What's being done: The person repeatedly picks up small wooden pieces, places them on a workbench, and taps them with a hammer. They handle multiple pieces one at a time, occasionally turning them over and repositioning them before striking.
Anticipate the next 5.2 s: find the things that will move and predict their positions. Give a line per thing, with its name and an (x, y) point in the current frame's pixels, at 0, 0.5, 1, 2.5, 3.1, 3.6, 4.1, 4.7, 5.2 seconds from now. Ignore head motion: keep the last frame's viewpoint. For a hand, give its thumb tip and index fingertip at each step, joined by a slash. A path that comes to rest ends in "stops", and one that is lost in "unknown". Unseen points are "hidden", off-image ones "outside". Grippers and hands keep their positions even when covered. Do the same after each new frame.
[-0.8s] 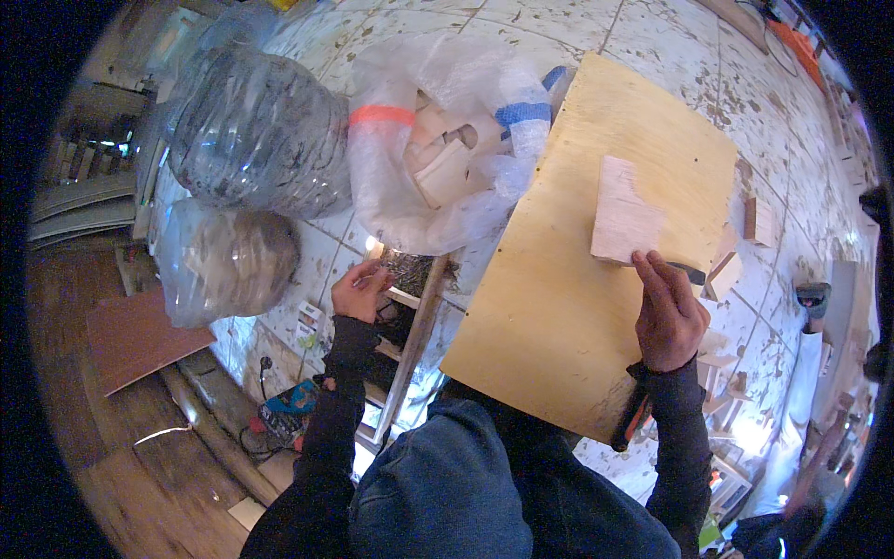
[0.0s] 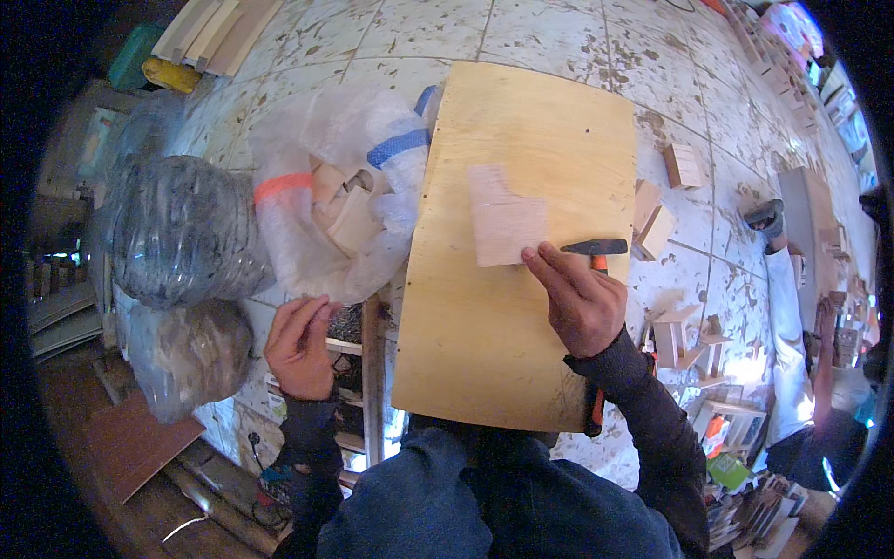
notched plywood piece: (506, 224) (498, 210) (502, 211) (518, 220) (513, 211) (519, 217) (525, 217) (522, 212) (486, 234)
hammer with black and orange handle: (599, 267) (599, 267) (605, 292) (615, 300) (574, 292) (579, 280) (575, 279) (571, 286) (572, 269)
left hand: (326, 311)/(327, 296) (523, 243)/(524, 230) (526, 254)/(535, 244) (504, 240)/(509, 221) (517, 256)/(506, 219) (511, 265)/(510, 224) (515, 270)/(514, 229) (517, 274)/(514, 231) (367, 288)/(373, 269)
right hand: (557, 292)/(531, 252) (555, 293)/(530, 254) (599, 327)/(622, 333) (613, 362)/(607, 370) (598, 365)/(596, 374) (608, 364)/(606, 379) (610, 348)/(610, 365) (606, 353)/(602, 367) (592, 315)/(580, 350)

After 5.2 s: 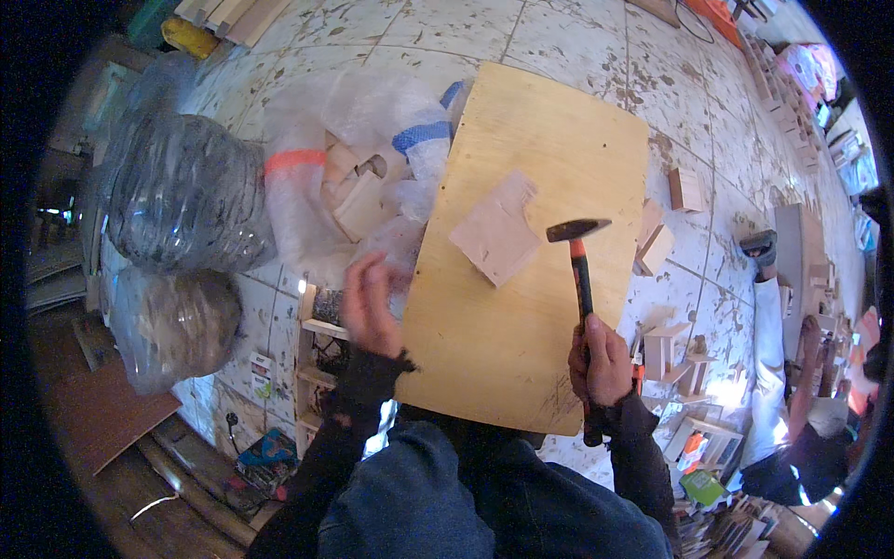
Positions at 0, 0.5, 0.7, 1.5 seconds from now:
notched plywood piece: (497, 232) (483, 272) (483, 272) (502, 260)
hammer with black and orange handle: (581, 274) (557, 324) (588, 328) (544, 319)
left hand: (374, 273)/(381, 254) (334, 306)/(331, 292) (324, 302)/(321, 285) (493, 294)/(490, 249)
right hand: (594, 320)/(579, 353) (575, 368)/(566, 399) (597, 378)/(583, 406) (581, 391)/(579, 409)

